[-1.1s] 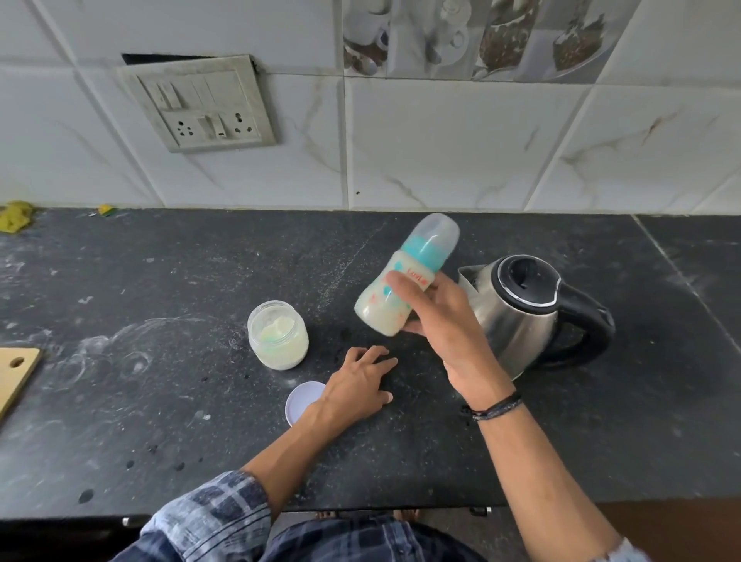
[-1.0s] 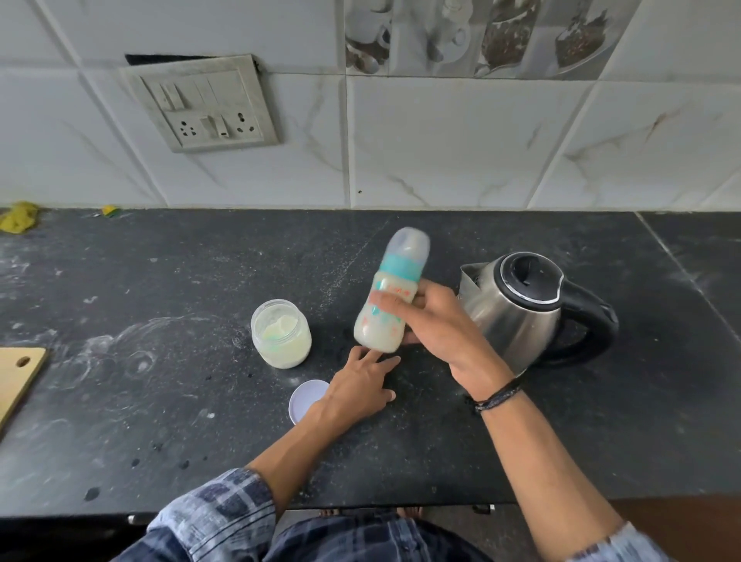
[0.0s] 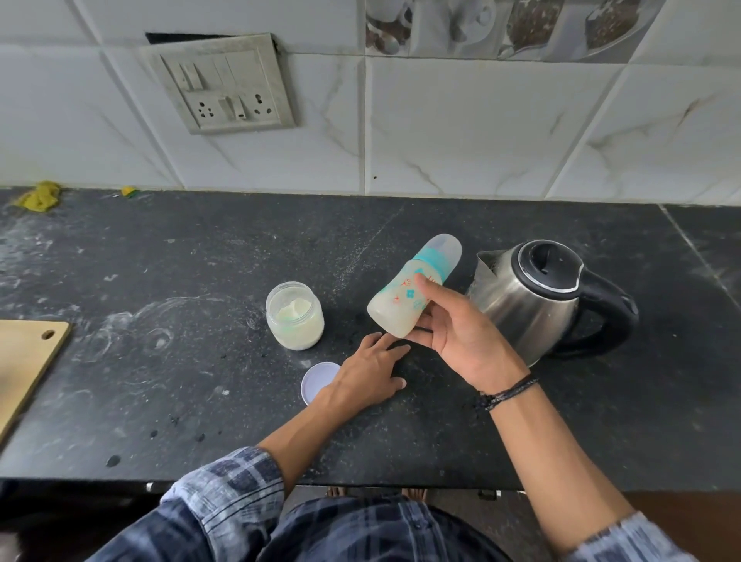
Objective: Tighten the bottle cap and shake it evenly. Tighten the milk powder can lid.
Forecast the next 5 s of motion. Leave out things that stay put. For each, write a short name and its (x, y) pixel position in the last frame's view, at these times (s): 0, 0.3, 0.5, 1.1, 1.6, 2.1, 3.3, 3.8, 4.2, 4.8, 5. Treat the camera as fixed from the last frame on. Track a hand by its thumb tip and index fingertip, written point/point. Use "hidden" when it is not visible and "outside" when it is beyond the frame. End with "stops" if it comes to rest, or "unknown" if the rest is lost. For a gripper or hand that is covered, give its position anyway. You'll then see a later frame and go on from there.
baby bottle with teal collar: (413, 286) (417, 288) (416, 290) (385, 309) (389, 323) (399, 326) (362, 313) stops
round pale lavender lid: (322, 384) (322, 384) (322, 384) (328, 385) (334, 386) (341, 375) (313, 368) (299, 330) (292, 292) (286, 300) (285, 300)
left hand: (403, 378)/(406, 339) (403, 375)/(403, 340) (394, 371)/(394, 341) (370, 385)/(372, 350) (352, 413)/(353, 356) (361, 392)/(343, 347) (330, 356)/(315, 338) (289, 313)/(288, 300) (285, 346)/(260, 297) (306, 342)/(277, 294) (305, 342)/(280, 294)
right hand: (417, 279)/(402, 275) (425, 279)/(409, 272) (420, 287)/(410, 276) (384, 314)/(399, 293) (382, 334)/(399, 307) (383, 351)/(410, 312) (346, 369)/(354, 357) (299, 329)/(310, 312) (279, 316)/(293, 277) (277, 330)/(275, 272) (282, 327)/(275, 279)

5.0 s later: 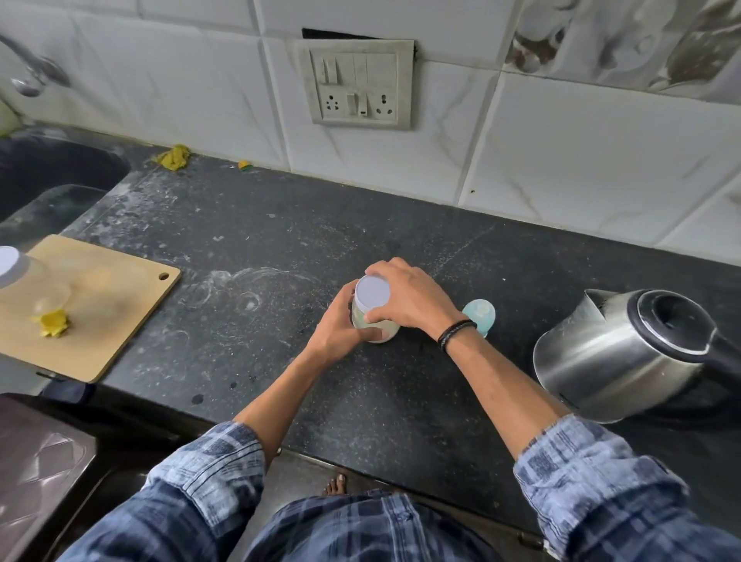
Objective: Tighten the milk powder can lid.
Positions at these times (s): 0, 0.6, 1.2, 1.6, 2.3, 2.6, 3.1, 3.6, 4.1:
right hand: (368, 317)/(370, 270) (358, 315)/(383, 272) (364, 317)/(370, 265) (365, 318)/(372, 266) (357, 301)/(395, 262) (368, 316)/(375, 272) (357, 311)/(377, 279) (355, 301)/(381, 278) (355, 300)/(381, 277)

